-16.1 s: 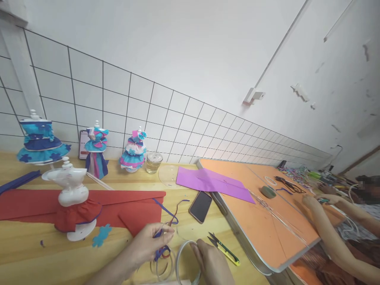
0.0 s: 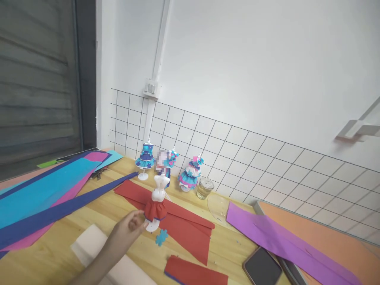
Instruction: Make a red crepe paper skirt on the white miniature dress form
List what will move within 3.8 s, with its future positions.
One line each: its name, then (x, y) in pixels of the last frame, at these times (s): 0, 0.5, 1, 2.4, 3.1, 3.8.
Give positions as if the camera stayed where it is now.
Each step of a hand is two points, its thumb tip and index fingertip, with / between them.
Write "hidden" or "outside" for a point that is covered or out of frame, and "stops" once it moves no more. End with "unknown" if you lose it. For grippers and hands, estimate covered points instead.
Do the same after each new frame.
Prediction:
white miniature dress form with red skirt: (157, 201) (157, 200) (159, 209) (176, 227) (169, 216) (175, 230)
left hand: (147, 222)/(144, 215) (160, 200)/(160, 191) (160, 208)/(165, 201) (168, 237)/(176, 212) (169, 219)/(172, 209) (173, 231)/(182, 225)

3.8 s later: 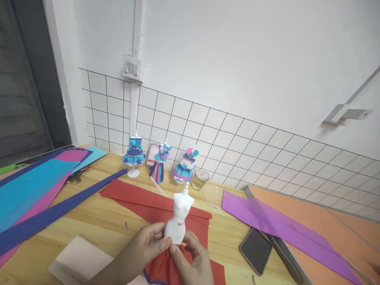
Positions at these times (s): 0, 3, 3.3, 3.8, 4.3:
white miniature dress form with red skirt: (175, 234) (241, 219) stops
pale pink crepe paper sheet: (86, 265) hidden (114, 261) (133, 238) (135, 239)

